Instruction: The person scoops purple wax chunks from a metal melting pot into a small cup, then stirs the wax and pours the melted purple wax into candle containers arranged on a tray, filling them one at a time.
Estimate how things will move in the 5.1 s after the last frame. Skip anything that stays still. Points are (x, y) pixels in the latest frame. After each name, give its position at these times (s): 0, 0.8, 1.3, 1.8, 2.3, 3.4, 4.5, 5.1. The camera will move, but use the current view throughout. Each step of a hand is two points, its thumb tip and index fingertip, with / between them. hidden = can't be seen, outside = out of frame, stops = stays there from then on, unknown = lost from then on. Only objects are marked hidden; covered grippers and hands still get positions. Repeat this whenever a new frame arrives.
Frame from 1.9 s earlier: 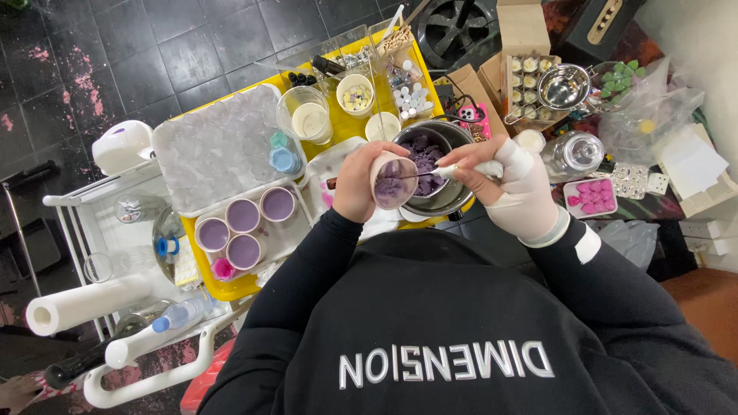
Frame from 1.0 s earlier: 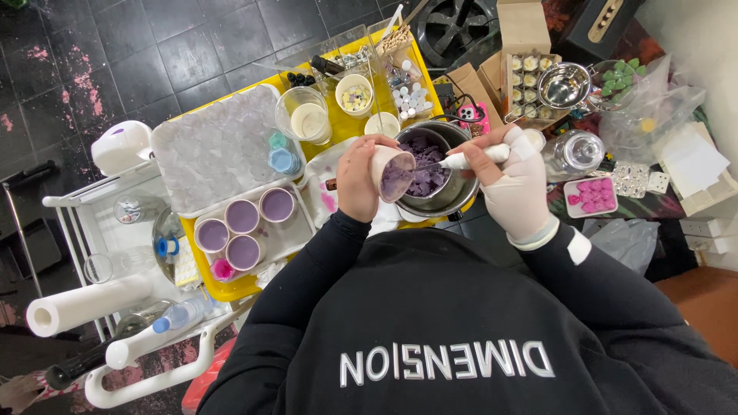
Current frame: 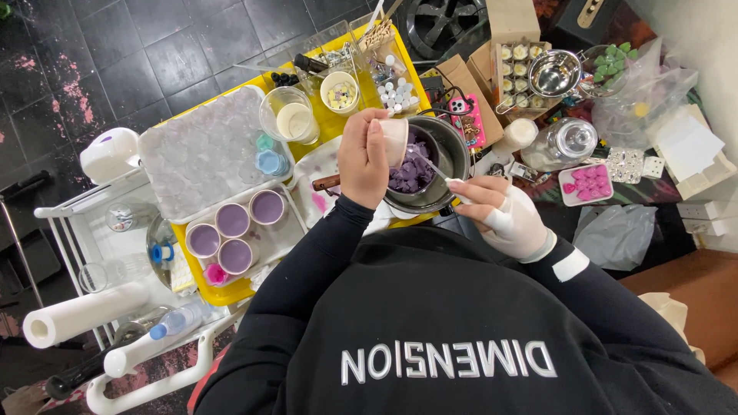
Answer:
paper cup with purple wax residue: (392, 142) (384, 152) (383, 154) (384, 154) (383, 154) (366, 156) (368, 156) (386, 150)
white-handled metal spatula: (450, 181) (452, 185) (453, 177) (451, 161) (445, 157) (454, 168) (475, 162) (480, 150)
left hand: (373, 125)/(381, 116) (363, 134)/(376, 127) (361, 136)/(376, 129) (363, 137)/(376, 130) (363, 135)/(376, 130) (327, 133)/(354, 128) (330, 137)/(355, 130) (346, 129)/(372, 116)
right hand: (469, 209)/(459, 206) (465, 206)/(462, 197) (461, 194)/(465, 186) (455, 164)/(461, 157) (452, 160)/(459, 155) (468, 176)/(479, 172) (493, 168)/(511, 154) (507, 160)/(527, 148)

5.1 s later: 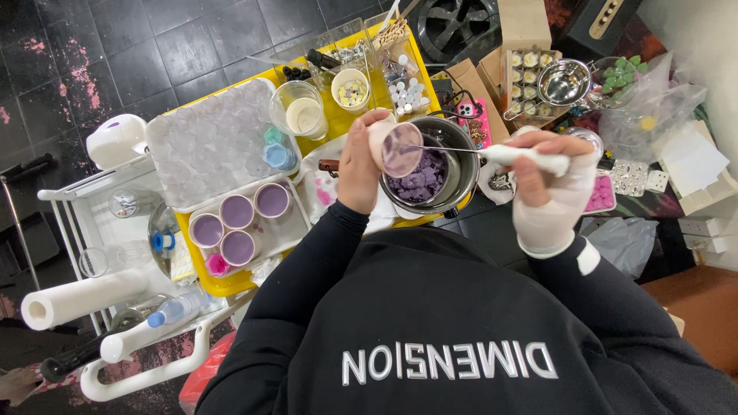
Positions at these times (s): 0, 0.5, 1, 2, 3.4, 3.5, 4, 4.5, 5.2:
paper cup with purple wax residue: (397, 149) (397, 157) (397, 164) (406, 171) (393, 159) stops
white-handled metal spatula: (494, 152) (439, 179) (430, 190) (463, 177) (477, 174) (475, 176) (461, 179) (465, 180) (467, 169)
left hand: (358, 125)/(384, 114) (370, 129)/(390, 127) (372, 131)/(399, 138) (379, 140)/(407, 148) (361, 147)/(378, 131) (362, 148)/(378, 133) (365, 152)/(379, 136) (364, 150)/(378, 135) (366, 146)/(386, 139)
right hand: (521, 164)/(542, 152) (442, 197)/(459, 196) (438, 214)/(448, 216) (475, 195)/(493, 193) (499, 177)/(516, 175) (498, 180)/(515, 177) (476, 201)/(495, 194) (485, 198)/(504, 199) (481, 187)/(502, 185)

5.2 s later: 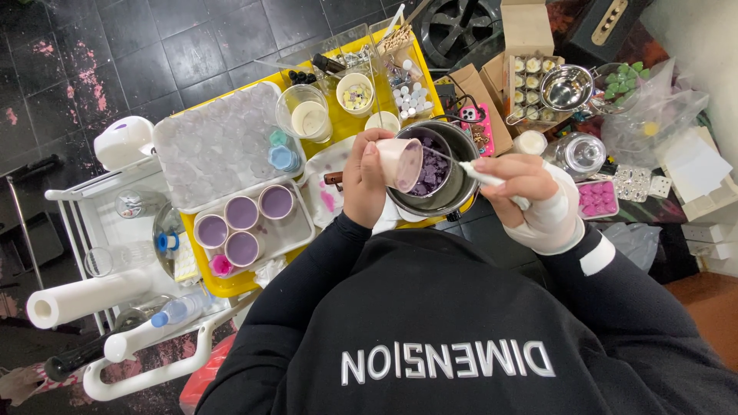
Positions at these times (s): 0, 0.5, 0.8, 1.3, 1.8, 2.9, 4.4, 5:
paper cup with purple wax residue: (399, 164) (395, 162) (395, 163) (392, 163) (391, 166) (388, 162) (384, 162) (402, 160)
white-handled metal spatula: (469, 168) (468, 171) (469, 167) (463, 182) (468, 185) (476, 174) (498, 155) (524, 153)
left hand: (369, 146)/(389, 139) (366, 149)/(383, 137) (365, 151)/(383, 138) (361, 151)/(377, 137) (367, 160)/(376, 143) (359, 162)/(368, 146) (365, 184)/(368, 155) (371, 138)/(414, 148)
right hand: (484, 187)/(504, 184) (481, 185)/(498, 180) (483, 186)/(504, 180) (478, 193)/(498, 191) (494, 186)/(509, 177) (500, 185)/(521, 178) (540, 143)/(544, 141) (574, 152)/(592, 145)

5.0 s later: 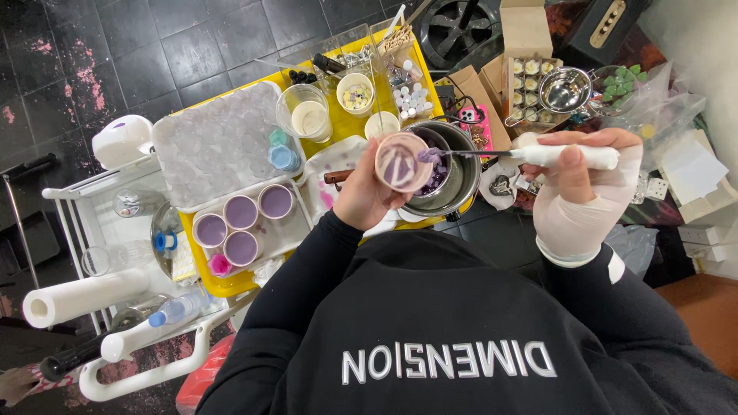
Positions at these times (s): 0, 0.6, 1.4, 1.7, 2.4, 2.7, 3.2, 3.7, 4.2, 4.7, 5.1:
paper cup with purple wax residue: (402, 161) (404, 182) (405, 181) (403, 186) (403, 184) (403, 186) (407, 183) (408, 186) (414, 189) (416, 191) (416, 184)
white-handled metal spatula: (525, 154) (444, 201) (417, 217) (421, 234) (432, 238) (437, 193) (451, 187) (450, 201) (459, 180) (455, 183) (463, 182)
left hand: (371, 139)/(415, 149) (382, 144)/(420, 149) (386, 142)/(419, 155) (385, 144)/(417, 159) (386, 143)/(418, 158) (387, 143)/(419, 159) (390, 145)/(419, 157) (392, 153)/(416, 164) (398, 150)/(421, 167) (399, 155)/(422, 169) (394, 147)/(423, 163)
right hand: (574, 153)/(592, 146) (446, 228)/(466, 224) (434, 262)/(435, 256) (459, 284)/(452, 274) (473, 291)/(458, 280) (455, 221)/(465, 212) (481, 201)/(487, 207) (483, 211)/(476, 215) (479, 188)/(492, 192) (471, 187)/(480, 182) (484, 191)/(490, 196)

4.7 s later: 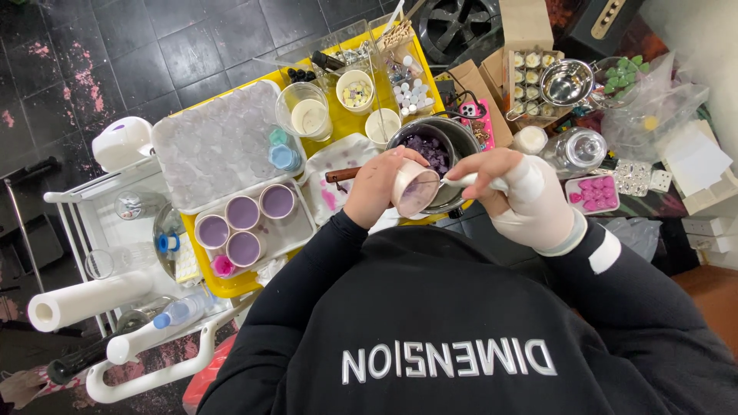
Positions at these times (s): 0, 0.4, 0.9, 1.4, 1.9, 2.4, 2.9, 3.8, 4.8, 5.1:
paper cup with purple wax residue: (415, 189) (415, 183) (412, 186) (412, 185) (410, 184) (410, 168) (361, 159) (363, 188) (376, 153) (381, 152)
white-handled metal spatula: (454, 181) (462, 180) (464, 176) (467, 178) (475, 175) (475, 167) (497, 157) (454, 171) (471, 173) (486, 167)
left hand: (397, 154)/(421, 167) (393, 145)/(422, 161) (394, 154)/(417, 166) (394, 151)/(419, 161) (391, 151)/(417, 159) (383, 141)/(408, 142) (323, 151)/(346, 131) (327, 179)/(351, 162) (326, 135)/(372, 126) (358, 139)/(375, 127)
right hand: (470, 185)/(479, 180) (483, 189)/(489, 194) (481, 184)/(494, 191) (489, 188)/(506, 181) (488, 183)/(515, 177) (499, 150)/(509, 150) (522, 154)/(538, 152) (458, 183)/(465, 178) (482, 182)/(497, 179) (504, 174)/(526, 173)

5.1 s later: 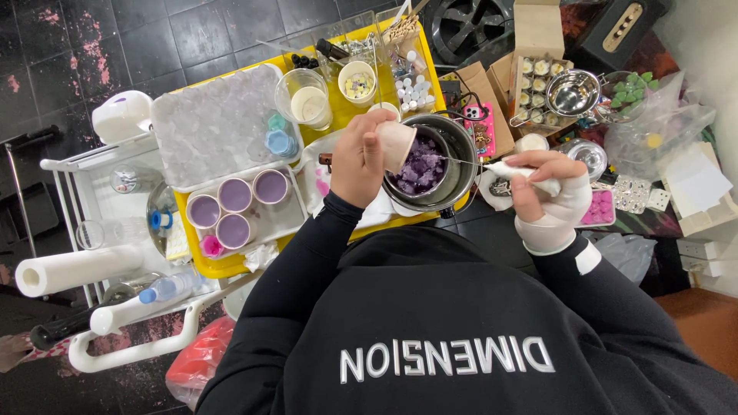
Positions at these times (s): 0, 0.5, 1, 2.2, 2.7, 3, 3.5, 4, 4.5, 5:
paper cup with purple wax residue: (394, 145) (405, 152) (377, 149) (355, 193) (357, 168) stops
white-handled metal spatula: (498, 168) (471, 172) (469, 162) (468, 163) (461, 166) (472, 157) (466, 159) (461, 148) (461, 156) (468, 165)
small clear plastic tealight cup: hidden hidden hidden hidden hidden hidden (350, 205) (330, 214) (242, 161) hidden
left hand: (373, 131)/(390, 120) (382, 137)/(407, 122) (317, 132)/(374, 120) (366, 211)/(339, 176) (364, 184)/(342, 154) (369, 201)/(327, 153) (355, 220)/(338, 196) (341, 224)/(317, 205) (257, 174)/(228, 149) (261, 172)/(242, 151)
right hand: (516, 177)/(538, 177) (484, 176)/(501, 176) (476, 170)/(486, 166) (476, 173)/(483, 168) (468, 176)/(475, 172) (482, 168)/(487, 161) (477, 167)/(481, 161) (473, 153)/(478, 152) (472, 163)/(480, 160) (477, 171)/(483, 166)

